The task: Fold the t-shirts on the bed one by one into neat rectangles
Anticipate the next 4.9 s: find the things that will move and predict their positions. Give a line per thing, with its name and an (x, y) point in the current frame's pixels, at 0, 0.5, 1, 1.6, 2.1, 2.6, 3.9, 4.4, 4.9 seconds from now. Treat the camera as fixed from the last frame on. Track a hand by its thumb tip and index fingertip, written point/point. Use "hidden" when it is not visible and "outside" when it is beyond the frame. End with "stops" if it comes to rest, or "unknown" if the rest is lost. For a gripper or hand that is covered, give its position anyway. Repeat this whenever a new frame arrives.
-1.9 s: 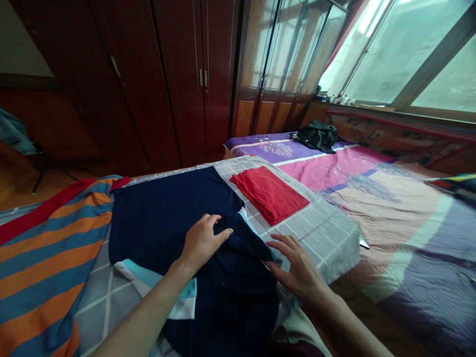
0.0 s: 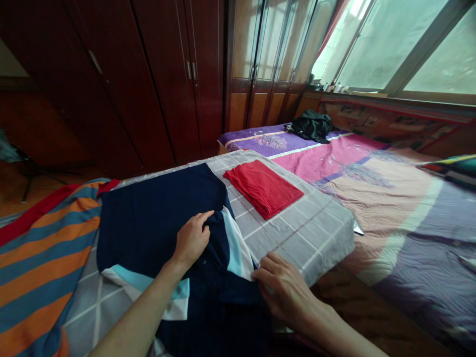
navy polo t-shirt with light blue and white trim: (184, 243) (186, 243) (187, 241) (188, 239) (187, 237) (186, 234) (184, 232) (189, 238) (191, 241)
left hand: (205, 226)/(214, 211) (219, 231)/(222, 210) (227, 238)/(232, 225) (235, 246)/(237, 227) (240, 250)/(241, 231) (240, 250)/(241, 230) (237, 246)/(237, 226) unknown
right hand: (261, 280)/(256, 286) (231, 205)/(237, 207) (249, 247)/(248, 238) (250, 237)/(248, 238) (246, 206)/(240, 207) (219, 192)/(215, 190) (121, 233)/(119, 215) (111, 217)/(115, 203) (237, 231)/(228, 209)

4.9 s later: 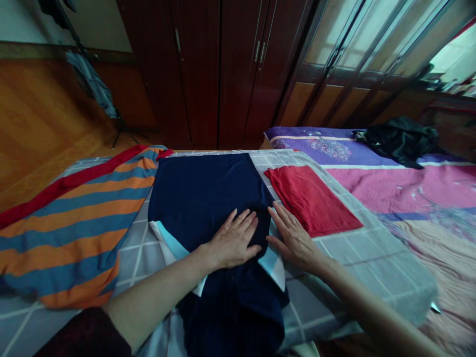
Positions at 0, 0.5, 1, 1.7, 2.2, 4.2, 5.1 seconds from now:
navy polo t-shirt with light blue and white trim: (219, 228) (223, 238) (226, 239) (227, 243) (227, 245) (229, 238) (215, 203)
left hand: (262, 249)/(260, 221) (227, 283)/(233, 258) outside outside/(222, 345) (215, 317)/(227, 305) (172, 290)/(199, 283) (181, 196)/(180, 197)
right hand: (266, 238)/(263, 211) (272, 300)/(258, 273) (279, 327)/(268, 314) outside/(257, 353) outside/(237, 350) (293, 258)/(280, 267) (246, 174)/(253, 182)

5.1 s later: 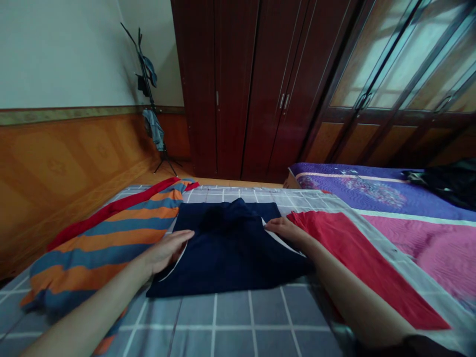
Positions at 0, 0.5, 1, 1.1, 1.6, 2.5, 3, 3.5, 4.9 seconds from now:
navy polo t-shirt with light blue and white trim: (229, 248) (228, 249) (229, 252) (226, 252) (231, 258) (228, 257) (225, 251) (229, 255) (231, 253)
left hand: (198, 234)/(197, 234) (196, 250)/(205, 239) (199, 252)/(198, 236) (198, 254)/(196, 237) (184, 273)/(186, 251) (298, 328)/(305, 295) (300, 329)/(307, 292) (221, 211)/(216, 214) (233, 231)/(232, 213)
right hand: (264, 219)/(273, 229) (276, 241)/(271, 237) (273, 244)/(272, 239) (276, 243)/(274, 235) (312, 287)/(301, 264) (270, 229)/(272, 233) (257, 238)/(252, 232) (248, 249)/(246, 231) (246, 252)/(248, 230)

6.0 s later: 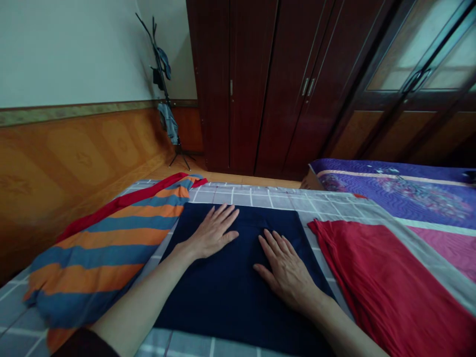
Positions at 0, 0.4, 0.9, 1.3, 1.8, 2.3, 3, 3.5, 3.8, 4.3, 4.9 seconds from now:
navy polo t-shirt with light blue and white trim: (238, 273) (238, 273) (238, 273) (238, 273) (238, 273) (238, 273) (238, 273) (238, 273) (237, 273) (210, 283) (195, 260)
left hand: (234, 232)/(235, 211) (234, 237)/(235, 217) (235, 237)/(235, 217) (234, 237)/(234, 217) (243, 246)/(245, 219) (205, 283)/(214, 251) outside/(253, 339) outside/(202, 294) (200, 322)/(212, 278) (174, 290)/(189, 267) (150, 236)/(161, 232)
right hand: (255, 265)/(258, 238) (267, 248)/(281, 227) (260, 238)/(271, 218) (269, 228)/(282, 212) (279, 298)/(282, 259) (286, 318)/(285, 276) (285, 341)/(279, 291) (318, 297)/(326, 292) (310, 290)/(323, 298) (298, 281)/(294, 285) (159, 261)/(165, 247)

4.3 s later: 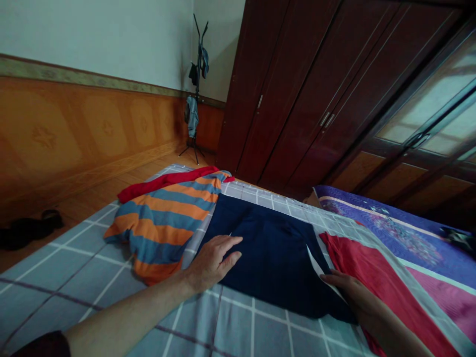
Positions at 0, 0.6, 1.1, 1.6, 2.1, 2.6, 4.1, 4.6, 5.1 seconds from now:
navy polo t-shirt with light blue and white trim: (264, 256) (235, 241) (234, 238) (233, 243) (234, 242) (256, 264) (256, 274) (253, 277) (267, 276)
left hand: (240, 254)/(245, 241) (209, 212)/(211, 212) (214, 232)/(215, 216) (208, 233)/(212, 215) (213, 242)/(214, 218) (229, 285)/(241, 258) (228, 222)/(225, 224) (224, 220)/(220, 222) (258, 230)/(260, 228)
right hand: (322, 271)/(316, 274) (215, 233)/(216, 224) (241, 276)/(234, 266) (270, 289)/(253, 272) (274, 290)/(260, 274) (309, 304)/(295, 290) unknown

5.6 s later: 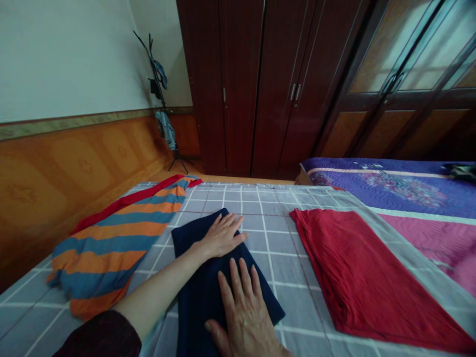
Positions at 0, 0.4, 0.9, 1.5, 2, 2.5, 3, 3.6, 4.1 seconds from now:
left hand: (246, 235)/(244, 218) (245, 230)/(240, 212) (251, 237)/(251, 220) (240, 211)/(235, 200) (240, 236)/(244, 221) unknown
right hand: (212, 323)/(216, 274) (208, 326)/(217, 274) (209, 324)/(216, 275) (208, 321)/(217, 272) (216, 292)/(230, 248) (241, 322)/(250, 276) (188, 345)/(204, 287) outside/(206, 335) outside

